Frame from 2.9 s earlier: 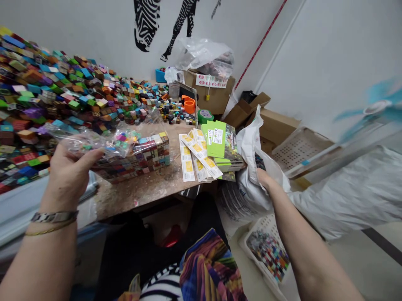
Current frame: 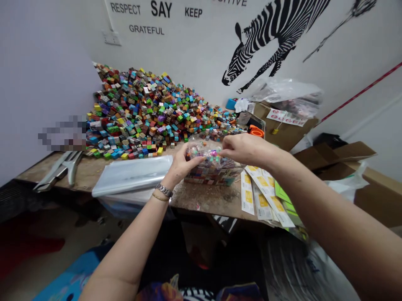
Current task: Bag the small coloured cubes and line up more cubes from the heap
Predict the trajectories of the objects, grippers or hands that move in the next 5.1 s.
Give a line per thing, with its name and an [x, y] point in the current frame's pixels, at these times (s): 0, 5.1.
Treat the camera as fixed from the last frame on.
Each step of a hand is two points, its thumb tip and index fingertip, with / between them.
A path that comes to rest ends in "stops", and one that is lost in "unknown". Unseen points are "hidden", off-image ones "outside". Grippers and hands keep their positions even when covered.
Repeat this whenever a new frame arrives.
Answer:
right hand: [220, 153]/[225, 153] [315, 138]/[308, 128]

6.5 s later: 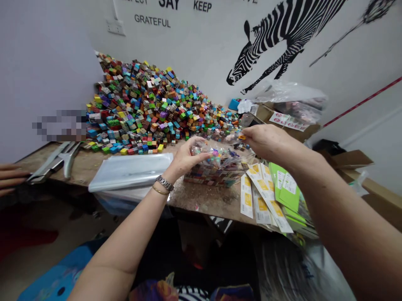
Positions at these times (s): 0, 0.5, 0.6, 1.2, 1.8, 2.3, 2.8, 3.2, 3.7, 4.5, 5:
left hand: [212, 155]/[206, 144] [212, 155]/[206, 144] [212, 155]/[206, 144] [212, 154]/[206, 144] [213, 154]/[207, 143] [212, 154]/[206, 143] [208, 151]/[204, 144] [210, 153]/[203, 134] [209, 144]/[203, 145] [209, 144]/[206, 143] [211, 149]/[207, 146]

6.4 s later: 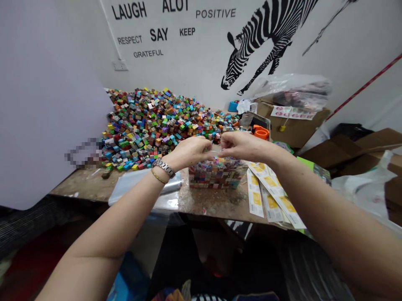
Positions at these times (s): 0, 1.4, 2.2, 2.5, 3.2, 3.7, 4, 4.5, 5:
left hand: [213, 155]/[208, 154] [216, 147]/[214, 152] [214, 146]/[213, 151] [213, 146]/[212, 151] [215, 146]/[213, 148] [214, 144]/[214, 139] [219, 146]/[213, 148] [219, 147]/[214, 153] [220, 146]/[215, 152]
right hand: [221, 154]/[226, 152] [226, 145]/[227, 149] [226, 136]/[227, 145] [227, 145]/[224, 145] [219, 141]/[221, 146] [221, 147]/[226, 150] [224, 147]/[227, 149] [230, 151]/[229, 152] [234, 152]/[236, 152]

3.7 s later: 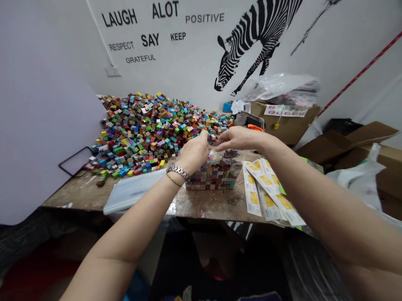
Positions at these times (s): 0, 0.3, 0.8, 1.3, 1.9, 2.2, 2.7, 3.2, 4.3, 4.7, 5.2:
left hand: [208, 146]/[208, 141] [212, 147]/[207, 150] [213, 148]/[208, 155] [213, 148]/[209, 154] [214, 148]/[209, 156] [213, 148]/[209, 156] [214, 148]/[209, 156] [214, 149]/[209, 158] [213, 155]/[209, 158] [212, 154]/[209, 158] [210, 153]/[208, 159]
right hand: [214, 149]/[220, 151] [218, 149]/[221, 150] [224, 153]/[223, 153] [228, 153]/[230, 153] [233, 152]/[237, 152] [232, 157]/[237, 156] [230, 157]/[232, 158] [222, 153]/[221, 142] [218, 148]/[219, 150] [218, 152]/[218, 154] [215, 153]/[217, 154]

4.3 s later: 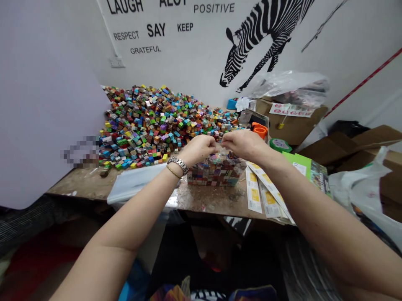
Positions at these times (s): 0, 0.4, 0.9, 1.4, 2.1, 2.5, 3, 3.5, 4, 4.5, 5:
clear plastic bag of coloured cubes: [214, 169] [214, 169] [215, 170] [215, 169] [207, 168] [147, 176] [71, 242] [77, 228] [76, 222] [82, 219] [112, 192]
silver plier stapler: hidden hidden [81, 185] [81, 185] [81, 185] [81, 185] [81, 185] [89, 187] [86, 188] [79, 186] [163, 161]
left hand: [217, 150]/[214, 153] [216, 149]/[213, 153] [214, 148]/[212, 154] [214, 149]/[212, 154] [200, 149]/[199, 156] [130, 162]/[125, 177] [27, 241]/[31, 267] [37, 236]/[42, 253] [36, 231]/[39, 247] [37, 228]/[41, 245] [76, 189]/[76, 207]

